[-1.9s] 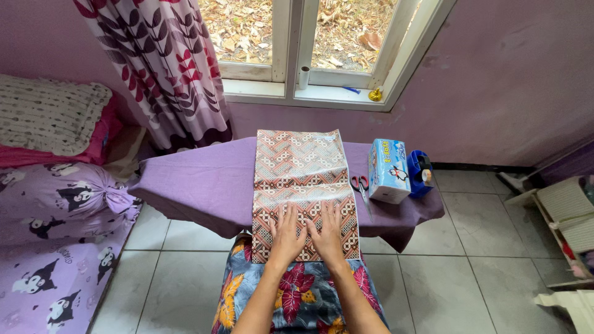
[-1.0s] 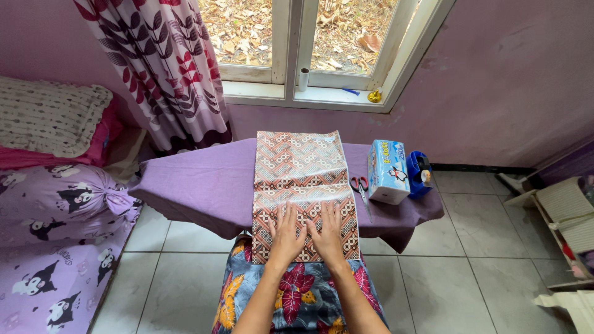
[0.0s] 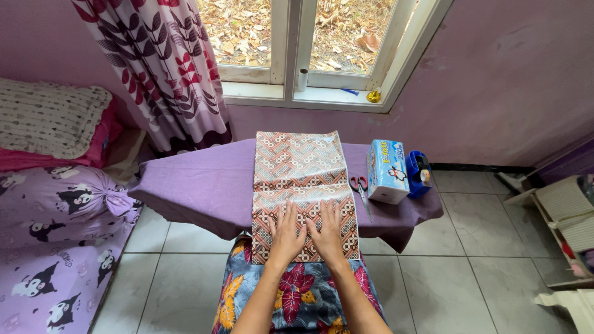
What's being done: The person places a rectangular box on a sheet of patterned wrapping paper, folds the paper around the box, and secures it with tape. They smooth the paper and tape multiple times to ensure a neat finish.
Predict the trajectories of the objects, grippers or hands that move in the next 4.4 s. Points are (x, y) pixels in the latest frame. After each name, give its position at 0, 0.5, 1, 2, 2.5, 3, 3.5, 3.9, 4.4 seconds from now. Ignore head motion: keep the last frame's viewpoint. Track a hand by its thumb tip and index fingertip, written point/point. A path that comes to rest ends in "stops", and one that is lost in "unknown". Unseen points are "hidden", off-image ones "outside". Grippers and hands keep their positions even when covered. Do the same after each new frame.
patterned wrapping paper sheet: (303, 192) (303, 192) (303, 192) (277, 194) (232, 194) (223, 189) (220, 187) (228, 186) (240, 171)
left hand: (306, 226)/(292, 203) (307, 226)/(293, 202) (317, 229)/(303, 204) (332, 257)/(322, 240) (263, 228)/(263, 226) (232, 222)/(238, 221) (231, 205)/(232, 209) (237, 200)/(235, 202) (260, 204)/(259, 204)
right hand: (308, 221)/(324, 201) (307, 220)/(323, 200) (323, 221)/(327, 207) (315, 225)/(316, 210) (274, 244)/(269, 234) (269, 224)/(264, 206) (264, 215)/(261, 212) (261, 218)/(262, 202) (267, 211)/(261, 188)

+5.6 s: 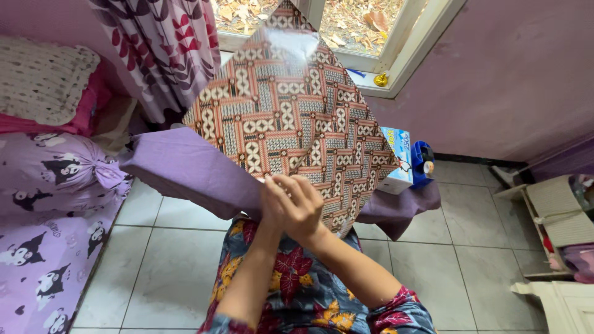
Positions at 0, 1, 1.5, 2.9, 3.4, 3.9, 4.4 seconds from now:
patterned wrapping paper sheet: (292, 121) (239, 180) (263, 159) (304, 159) (295, 164) (297, 160) (286, 161)
left hand: (275, 170)/(286, 167) (186, 215)/(192, 213) (177, 200)/(176, 198) (306, 160)/(300, 143) (291, 173)/(280, 152) (252, 191)/(252, 192) (192, 226)/(192, 225)
right hand: (272, 187)/(270, 177) (325, 173)/(308, 179) (367, 156)/(396, 137) (308, 157)/(318, 141) (316, 171)/(325, 157) (290, 197)/(294, 200) (295, 235)/(287, 204)

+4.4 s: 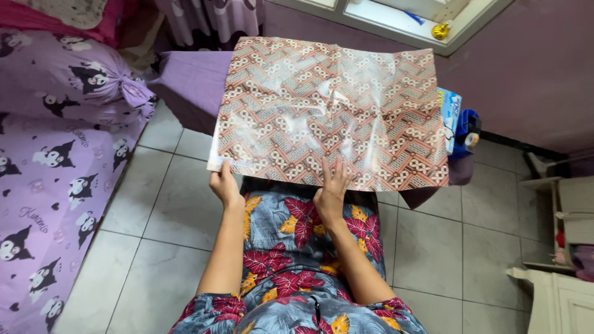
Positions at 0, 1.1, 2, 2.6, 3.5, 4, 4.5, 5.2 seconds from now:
patterned wrapping paper sheet: (331, 111) (273, 42) (306, 81) (353, 74) (342, 75) (334, 113) stops
blue tissue box: (448, 119) (448, 119) (448, 119) (448, 119) (448, 119) (448, 119) (447, 137) (400, 114)
left hand: (224, 160)/(223, 159) (347, 175)/(345, 157) (216, 158)/(238, 140) (287, 162)/(288, 168) (325, 175)/(326, 181) (341, 174)/(341, 169) (351, 176)/(352, 155) (327, 175)/(335, 154)
right hand: (325, 189)/(325, 157) (332, 122)/(323, 110) (401, 107)/(397, 105) (434, 62)/(430, 63) (315, 131)/(325, 115) (347, 164)/(348, 157) (410, 155)/(461, 168) (379, 140)/(422, 137)

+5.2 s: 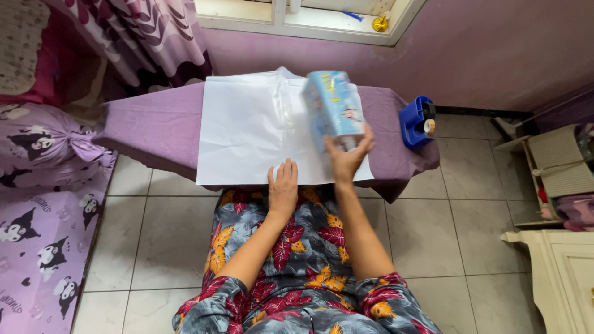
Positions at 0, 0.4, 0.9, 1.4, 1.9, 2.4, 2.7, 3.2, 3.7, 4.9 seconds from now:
patterned wrapping paper sheet: (281, 123) (281, 123) (281, 123) (281, 123) (281, 123) (281, 123) (276, 123) (281, 124) (258, 130) (215, 126)
blue tissue box: (335, 110) (290, 123) (284, 120) (284, 123) (284, 123) (284, 123) (284, 123) (284, 123) (277, 132) (273, 132)
left hand: (290, 184)/(291, 162) (297, 184)/(292, 167) (280, 184)/(283, 173) (285, 183)/(282, 178) (253, 162)/(243, 150) (216, 156)/(190, 147) (213, 156)/(196, 155) (213, 148)/(206, 146) (233, 192)/(222, 180) (171, 154)/(169, 169)
right hand: (327, 138)/(366, 126) (273, 159)/(312, 143) (289, 154)/(303, 128) (270, 152)/(286, 130) (270, 152)/(287, 130) (269, 154)/(289, 130) (269, 155)/(290, 132) (271, 154)/(290, 133) (287, 158)/(294, 137) (290, 214)/(265, 199)

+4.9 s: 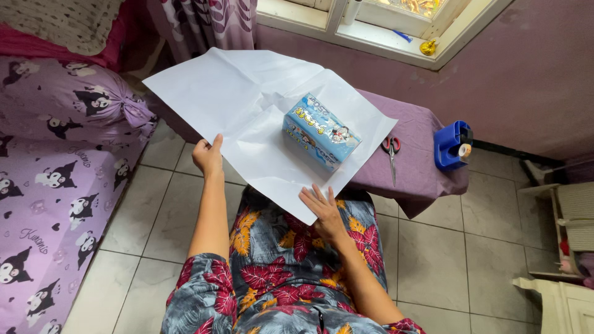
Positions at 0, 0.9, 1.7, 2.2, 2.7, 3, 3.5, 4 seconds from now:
patterned wrapping paper sheet: (269, 116) (261, 127) (261, 129) (271, 125) (277, 123) (273, 121) (271, 116) (290, 106)
blue tissue box: (321, 132) (324, 135) (337, 137) (337, 137) (337, 137) (337, 137) hidden hidden
left hand: (220, 135)/(216, 148) (192, 168)/(189, 176) (154, 149)/(143, 142) (146, 146)/(146, 148) (144, 121)/(133, 117) (318, 134)/(313, 127) (333, 123)/(329, 124) (329, 123)/(328, 126)
right hand: (320, 212)/(300, 193) (355, 200)/(347, 194) (375, 177)/(374, 174) (389, 182)/(388, 181) (391, 177)/(388, 178) (389, 170)/(386, 171) (385, 159)/(378, 160) (360, 175)/(354, 176)

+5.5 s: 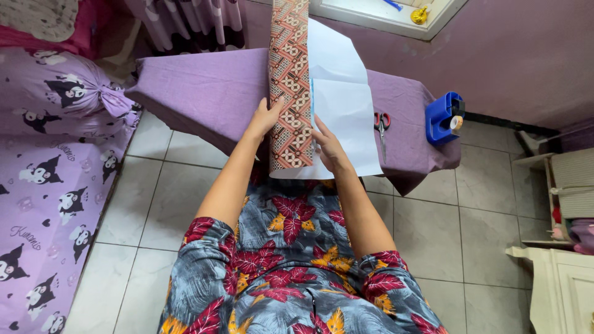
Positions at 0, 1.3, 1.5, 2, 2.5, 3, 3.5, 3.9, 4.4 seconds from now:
patterned wrapping paper sheet: (311, 97) (318, 88) (318, 86) (318, 84) (322, 81) (320, 81) (317, 85) (315, 84) (312, 85)
blue tissue box: (306, 116) (314, 103) (314, 103) (317, 93) (322, 78) (322, 78) (318, 93) (316, 94) (311, 99)
left hand: (283, 98)/(268, 98) (315, 112)/(308, 85) (317, 113)/(308, 85) (323, 119)/(314, 92) (325, 162)/(327, 161) (298, 118)/(311, 99) (310, 123)/(314, 104) (309, 123)/(313, 103) (305, 127)/(304, 101)
right hand: (310, 129)/(313, 115) (325, 116)/(318, 118) (323, 115)/(315, 119) (289, 88)/(288, 73) (290, 87)/(291, 67) (320, 97)/(319, 94) (306, 126)/(309, 111) (305, 126)/(306, 112) (307, 121)/(305, 114)

